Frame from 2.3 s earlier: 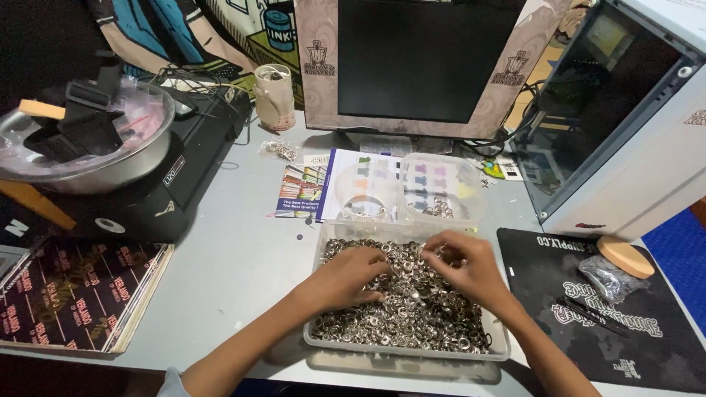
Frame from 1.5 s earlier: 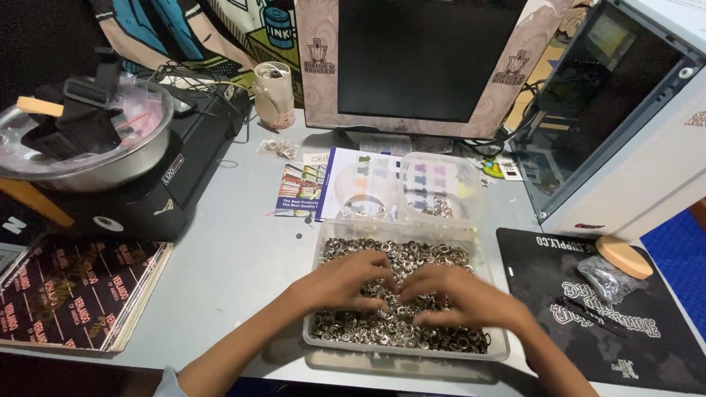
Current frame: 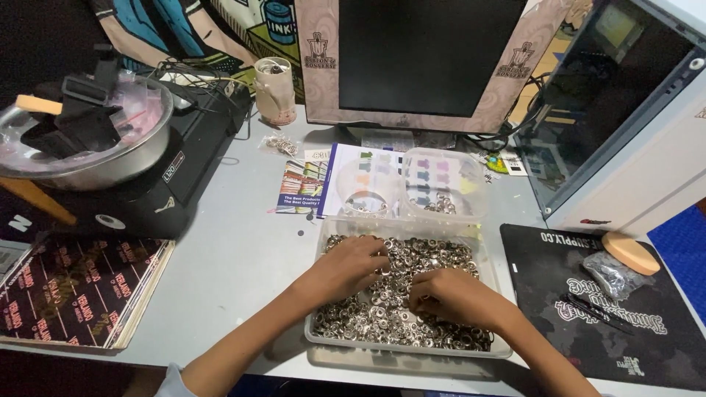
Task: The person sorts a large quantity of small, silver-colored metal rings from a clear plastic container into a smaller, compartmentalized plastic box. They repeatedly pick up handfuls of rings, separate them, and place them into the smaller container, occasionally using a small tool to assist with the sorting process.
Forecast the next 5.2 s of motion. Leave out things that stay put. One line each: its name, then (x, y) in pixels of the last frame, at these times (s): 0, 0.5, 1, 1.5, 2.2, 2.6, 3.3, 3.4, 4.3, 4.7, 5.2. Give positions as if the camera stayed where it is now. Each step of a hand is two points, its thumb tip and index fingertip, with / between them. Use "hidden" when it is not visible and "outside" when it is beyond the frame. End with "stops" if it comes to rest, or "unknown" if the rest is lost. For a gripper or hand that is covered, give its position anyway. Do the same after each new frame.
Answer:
small silver metal ring: hidden (403, 285) (405, 281) (363, 223) hidden hidden hidden hidden hidden hidden hidden
left hand: (379, 280)/(383, 274) (399, 292)/(405, 277) (401, 285)/(402, 277) (368, 227)/(368, 226) (371, 224)/(372, 209) (392, 276)/(401, 263) (394, 283)/(398, 276) (396, 288)/(396, 279) (393, 291)/(393, 286) (393, 294)/(397, 285) (397, 298)/(404, 292)
right hand: (419, 309)/(416, 313) (412, 293)/(405, 284) (421, 286)/(413, 284) (412, 286)/(404, 285) (411, 314)/(406, 316) (413, 320)/(405, 319) (410, 305)/(412, 309) (409, 304)/(412, 308) (416, 330)/(415, 330) (407, 304)/(402, 303) (413, 307)/(403, 302)

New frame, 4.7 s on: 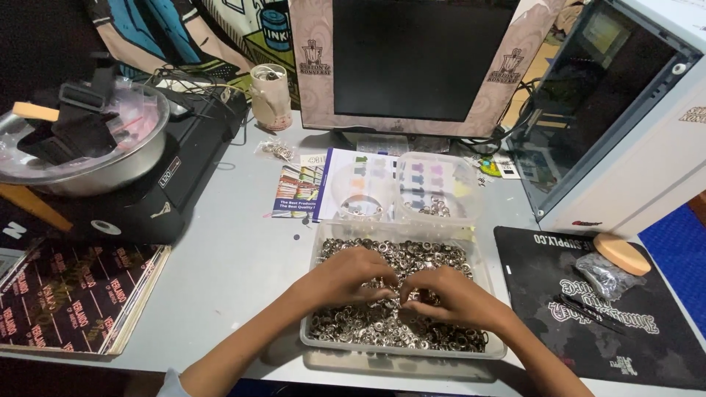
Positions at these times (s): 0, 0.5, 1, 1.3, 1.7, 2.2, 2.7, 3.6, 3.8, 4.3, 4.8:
small silver metal ring: (402, 302) (399, 298) (400, 290) (357, 215) hidden hidden hidden hidden hidden hidden hidden
small silver metal ring: hidden hidden hidden hidden hidden hidden hidden (401, 244) (403, 239) (426, 213) hidden
left hand: (388, 297)/(393, 287) (392, 301)/(399, 294) (392, 288)/(392, 285) (358, 220)/(354, 217) (369, 231)/(367, 214) (369, 297)/(351, 260) (388, 324)/(392, 295) (399, 249)/(397, 244) (400, 245)/(399, 240) (392, 283)/(397, 265) (386, 281)/(389, 274)
right hand: (402, 307)/(398, 306) (408, 310)/(398, 304) (407, 298)/(400, 286) (405, 293)/(403, 290) (411, 288)/(409, 279) (439, 290)/(427, 274) (406, 310)/(389, 301) (403, 248)/(401, 244) (406, 243)/(401, 232) (429, 215)/(423, 214) (409, 272)/(398, 262)

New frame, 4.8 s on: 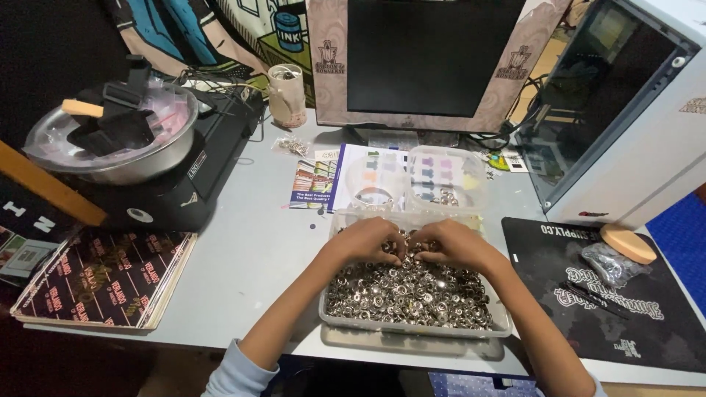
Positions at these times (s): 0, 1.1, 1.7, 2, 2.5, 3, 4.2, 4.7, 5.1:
small silver metal ring: hidden (426, 219) (438, 200) hidden hidden hidden hidden hidden hidden
small silver metal ring: hidden hidden hidden hidden hidden hidden hidden (410, 278) (413, 252)
left hand: (397, 267)/(399, 260) (403, 271)/(405, 258) (397, 271)/(406, 263) (403, 262)/(404, 258) (404, 239)/(405, 229) (408, 234)/(406, 230) (400, 249)/(404, 242) (399, 284)/(400, 276) (414, 262)/(402, 263)
right hand: (419, 256)/(408, 248) (423, 225)/(435, 228) (442, 204)/(437, 198) (428, 215)/(425, 212) (420, 234)/(411, 227) (422, 231)/(411, 224) (416, 244)/(407, 238) (406, 280)/(402, 278) (409, 250)/(399, 259)

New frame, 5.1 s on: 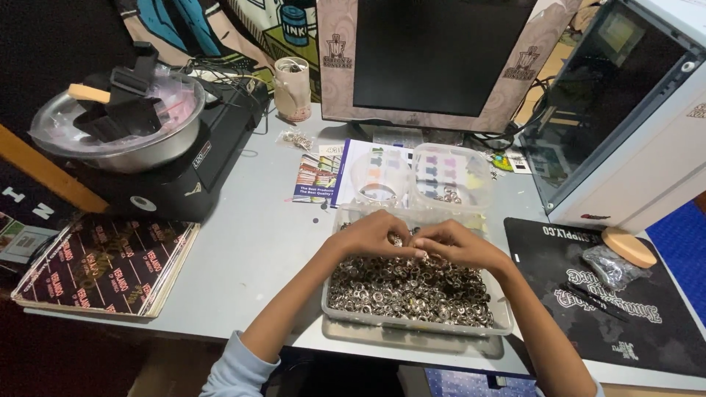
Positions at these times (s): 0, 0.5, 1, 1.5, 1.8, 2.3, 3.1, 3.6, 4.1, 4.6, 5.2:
small silver metal ring: (417, 247) (430, 211) (453, 194) hidden hidden hidden hidden hidden hidden hidden hidden
small silver metal ring: hidden hidden hidden hidden hidden (416, 242) (416, 226) (436, 204) hidden hidden hidden
left hand: (418, 257)/(405, 258) (416, 252)/(411, 247) (390, 275)/(397, 268) (388, 271)/(401, 264) (388, 274)/(399, 266) (409, 252)/(412, 245) (412, 224)/(416, 216) (413, 232)/(417, 222) (403, 249)/(407, 245) stops
right hand: (414, 245)/(404, 254) (427, 214)/(428, 207) (457, 199)/(450, 192) (444, 209)/(433, 201) (411, 249)/(405, 249) (424, 249)/(411, 238) (421, 232)/(418, 227) (441, 210)/(433, 205) (428, 232)/(418, 225) (426, 263)/(415, 255) (420, 241)/(415, 237)

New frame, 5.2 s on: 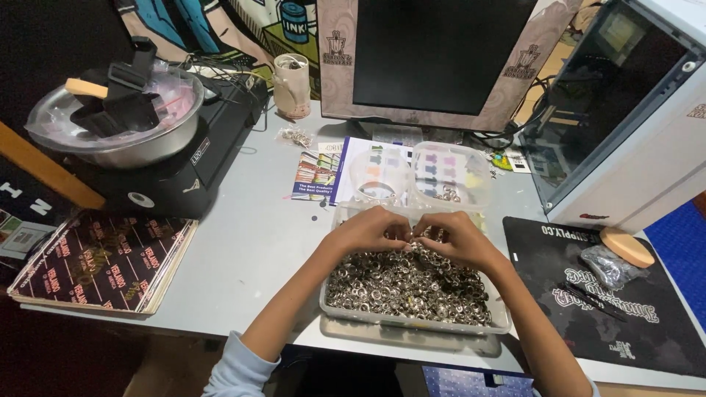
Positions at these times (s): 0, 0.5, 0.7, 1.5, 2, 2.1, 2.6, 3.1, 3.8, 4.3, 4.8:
small silver metal ring: (414, 239) (412, 231) (414, 228) (418, 220) (417, 218) (411, 211) hidden hidden hidden hidden hidden
small silver metal ring: hidden hidden hidden hidden hidden hidden (420, 258) (416, 227) (435, 203) hidden hidden
left hand: (403, 249)/(406, 243) (407, 235)/(408, 232) (407, 231)/(406, 228) (414, 222)/(414, 216) (412, 221)/(416, 215) (409, 215)/(410, 209) (385, 184)/(385, 180) (411, 230)/(413, 223) (411, 235)/(412, 229) (408, 224)/(410, 220) (408, 228)/(409, 225)
right hand: (419, 240)/(414, 236) (418, 233)/(412, 227) (420, 233)/(412, 221) (420, 224)/(415, 219) (422, 223)/(417, 216) (419, 226)/(415, 219) (422, 262)/(418, 251) (421, 231)/(417, 226) (432, 206)/(435, 204) (406, 267)/(400, 259) (419, 267)/(417, 261)

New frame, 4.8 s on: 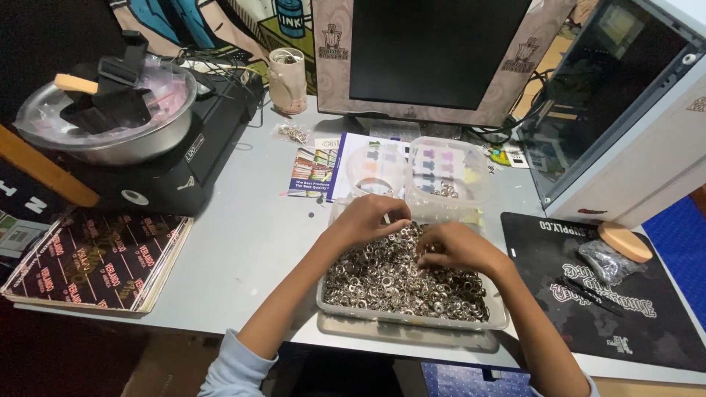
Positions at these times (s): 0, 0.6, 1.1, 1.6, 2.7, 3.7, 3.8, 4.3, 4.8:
small silver metal ring: (419, 259) (413, 225) (418, 222) (394, 189) hidden hidden hidden hidden hidden
small silver metal ring: hidden hidden hidden hidden (417, 224) (445, 198) (451, 193) hidden hidden
left hand: (405, 225)/(407, 221) (409, 224)/(408, 220) (414, 222)/(412, 220) (394, 189)/(393, 185) (410, 226)/(415, 220) (411, 222)/(414, 213) (411, 221)/(413, 214) (409, 218)/(413, 208) (403, 199)/(403, 184)
right hand: (417, 264)/(415, 257) (417, 234)/(412, 225) (415, 229)/(425, 226) (432, 241)/(450, 246) (423, 229)/(419, 221) (445, 203)/(445, 197) (454, 198)/(454, 193) (449, 197)/(452, 182) (385, 312)/(368, 285)

